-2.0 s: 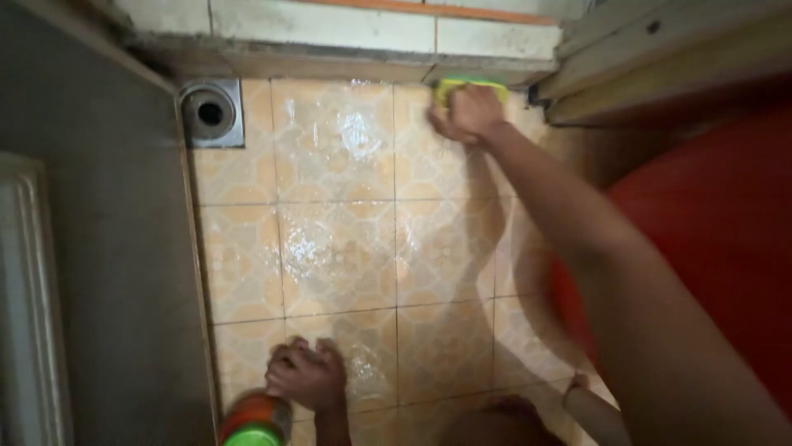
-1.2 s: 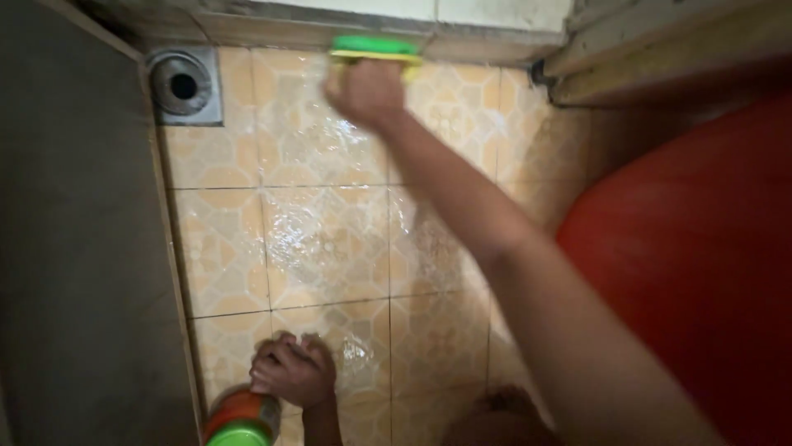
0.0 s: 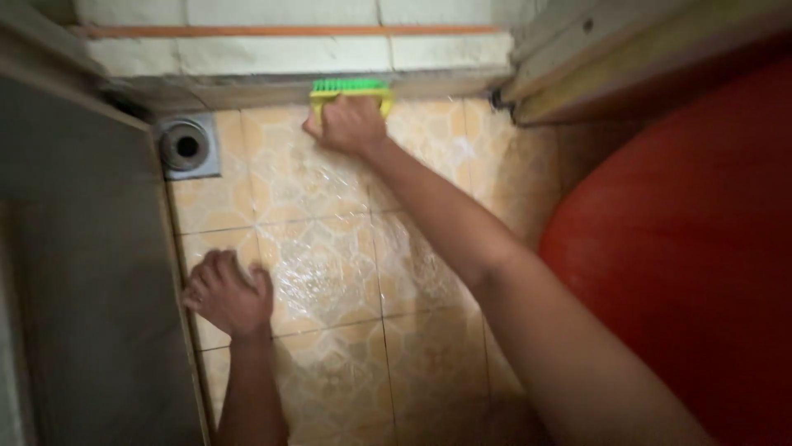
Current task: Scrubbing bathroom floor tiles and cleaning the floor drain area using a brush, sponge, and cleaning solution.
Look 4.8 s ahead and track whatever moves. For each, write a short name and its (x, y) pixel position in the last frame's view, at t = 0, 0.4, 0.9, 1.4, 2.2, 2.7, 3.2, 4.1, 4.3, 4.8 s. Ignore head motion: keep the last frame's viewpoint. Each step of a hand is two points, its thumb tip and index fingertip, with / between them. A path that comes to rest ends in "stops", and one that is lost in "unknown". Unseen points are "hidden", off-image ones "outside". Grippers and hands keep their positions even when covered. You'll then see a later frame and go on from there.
yellow scrub brush with green bristles: (351, 94) (343, 86) (313, 93) (296, 95) (442, 247) (522, 255) (529, 192) (516, 198) (490, 266) (494, 127)
left hand: (250, 264)/(223, 256) (239, 260)/(214, 243) (239, 267)/(214, 252) (243, 268)/(220, 251) (284, 249)/(271, 236) (480, 244)/(483, 226) (445, 207)/(445, 187) (441, 203)/(438, 179) (438, 199)/(435, 176) (433, 208)/(438, 186)
right hand: (310, 121)/(343, 133) (305, 113)/(313, 97) (266, 120)/(292, 131) (247, 131)/(285, 143) (439, 219)/(437, 235) (524, 250)/(534, 242) (532, 197)/(547, 185) (523, 207)/(533, 196) (498, 258)/(512, 240) (496, 134)/(513, 115)

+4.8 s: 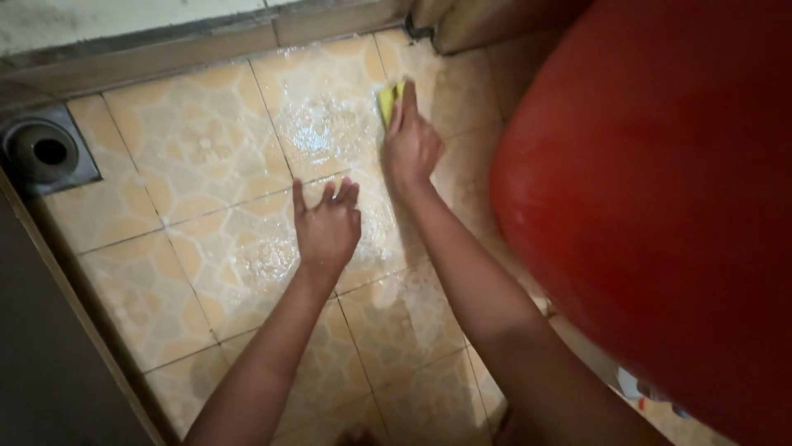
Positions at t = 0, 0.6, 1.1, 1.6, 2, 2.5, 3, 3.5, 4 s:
yellow scrub brush with green bristles: (392, 105) (415, 175) (428, 160) (419, 121) (430, 186) (286, 117) (262, 84) (250, 82) (265, 110)
left hand: (350, 210)/(350, 184) (347, 208)/(348, 182) (349, 204)/(347, 178) (348, 206)/(347, 179) (354, 201)/(350, 175) (355, 207)/(355, 190) (352, 208)/(351, 183) (351, 208)/(343, 182) (368, 223)/(351, 193)
right hand: (397, 112)/(409, 87) (425, 174)/(432, 149) (434, 151)/(443, 132) (430, 125)/(443, 99) (435, 168)/(446, 144) (280, 116)/(301, 78) (270, 88)/(301, 54) (232, 91)/(254, 54) (247, 146)/(261, 109)

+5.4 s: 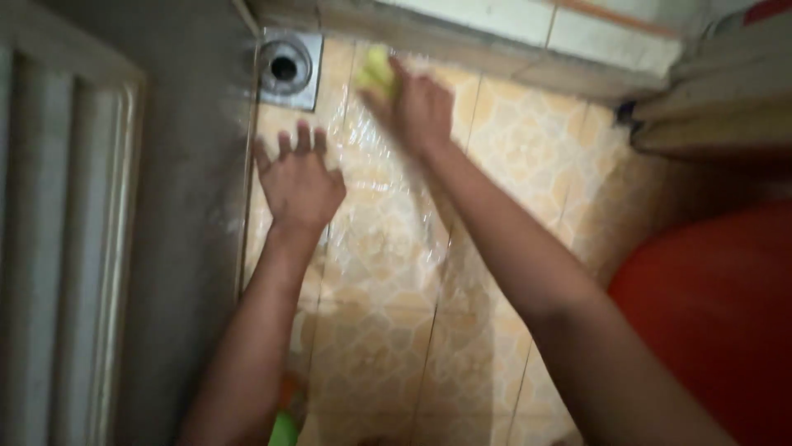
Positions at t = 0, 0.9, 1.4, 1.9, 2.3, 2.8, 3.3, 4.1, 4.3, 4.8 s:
yellow scrub brush with green bristles: (377, 74) (308, 120) (287, 116) (286, 134) (358, 216) (384, 234) (440, 184) (403, 312) (557, 234) (573, 251)
left hand: (331, 166)/(310, 124) (315, 174)/(307, 158) (327, 283)/(310, 259) (335, 286)/(304, 265) (327, 284)/(308, 248) (314, 284)/(308, 249) (323, 265)/(335, 254) (317, 238)/(320, 241) (320, 241)/(317, 232) (345, 246)/(339, 227)
right hand: (345, 102)/(367, 60) (313, 129)/(335, 88) (280, 150)/(291, 102) (276, 179)/(289, 132) (353, 213)/(364, 169) (384, 252)/(402, 248) (424, 196)/(454, 168) (398, 321)/(401, 292) (525, 247)/(531, 254) (543, 264)/(554, 267)

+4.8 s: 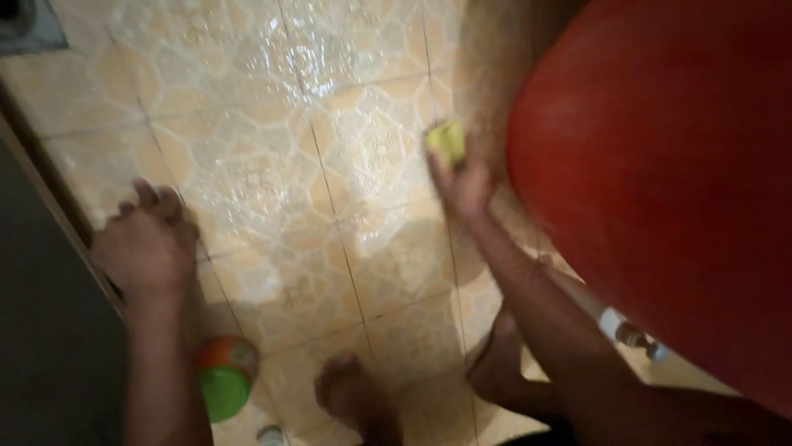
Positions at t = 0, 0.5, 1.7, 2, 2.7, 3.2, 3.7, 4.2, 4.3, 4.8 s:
yellow scrub brush with green bristles: (445, 144) (454, 143) (400, 214) (321, 87) (350, 149) (445, 228) (461, 211) (496, 223) (461, 208) (469, 193)
left hand: (184, 223)/(173, 207) (197, 222)/(192, 215) (193, 245)/(194, 224) (187, 246)/(190, 232) (192, 235)/(173, 211) (201, 231)/(199, 210) (213, 223)/(172, 194) (213, 219)/(199, 197) (211, 219)/(187, 203) (212, 221)/(199, 200)
right hand: (420, 168)/(435, 167) (421, 155)/(439, 137) (384, 220)/(394, 199) (309, 110)/(342, 88) (344, 171)/(372, 147) (428, 233)/(446, 222) (444, 219)/(464, 203) (478, 225)/(497, 214) (447, 218)/(468, 202) (453, 201)/(472, 187)

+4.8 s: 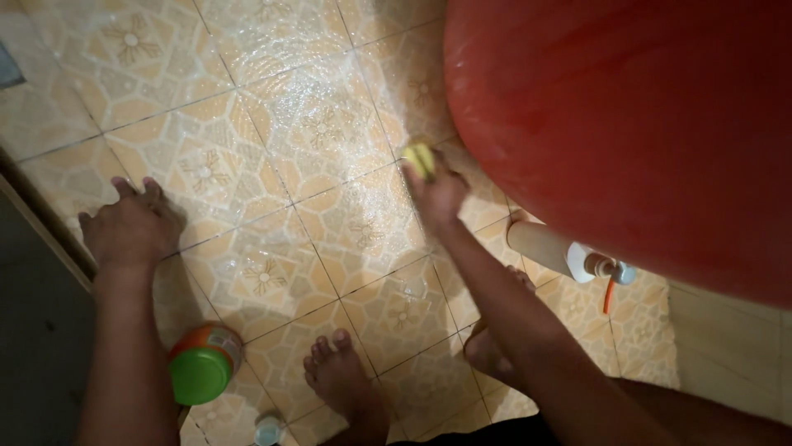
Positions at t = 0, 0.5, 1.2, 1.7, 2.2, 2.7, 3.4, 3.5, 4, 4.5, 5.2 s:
yellow scrub brush with green bristles: (420, 161) (368, 160) (224, 213) (223, 213) (205, 242) (193, 260) (201, 280) (201, 274) (229, 261) (302, 159) (303, 153)
gray door with white vent: (40, 322) (40, 322) (40, 322) (40, 322) (40, 322) (40, 322) (40, 322) outside hidden outside outside
left hand: (159, 197)/(149, 179) (146, 228)/(143, 198) (134, 252)/(141, 222) (124, 257)/(138, 220) (128, 269)/(137, 225) (150, 339)/(147, 337) outside outside (79, 380)/(58, 373) (171, 284)/(145, 260) (187, 261)/(167, 225)
right hand: (403, 170)/(423, 156) (349, 170)/(370, 148) (220, 238)/(234, 199) (212, 249)/(223, 211) (196, 265)/(190, 230) (185, 281)/(185, 246) (193, 301)/(195, 263) (195, 300)/(196, 262) (227, 282)/(222, 245) (280, 167)/(296, 145) (302, 152)/(306, 114)

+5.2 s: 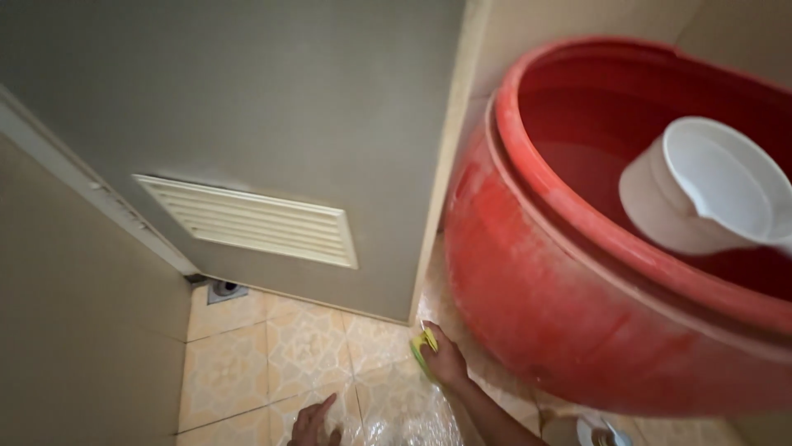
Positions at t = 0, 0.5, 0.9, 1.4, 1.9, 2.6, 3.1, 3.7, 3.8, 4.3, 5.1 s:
yellow scrub brush with green bristles: (423, 347) (458, 343) (393, 413) (346, 415) (320, 362) (262, 308) (237, 314) (211, 316) (196, 314) (210, 318) (206, 343)
left hand: (335, 431)/(330, 397) (341, 428)/(336, 394) outside/(275, 436) (217, 434)/(212, 420) (210, 430)/(202, 415) (210, 431)/(201, 417) (211, 432)/(202, 416) (211, 434)/(202, 419) (210, 436)/(200, 420) (214, 428)/(202, 412) (213, 434)/(200, 419)
right hand: (423, 346)/(426, 322) (442, 355)/(445, 336) (385, 400)/(389, 381) (336, 428)/(352, 395) (308, 370)/(326, 345) (251, 318)/(262, 295) (223, 325)/(234, 298) (204, 329)/(211, 299) (193, 329)/(203, 299) (206, 333)/(215, 302) (201, 374)/(199, 344)

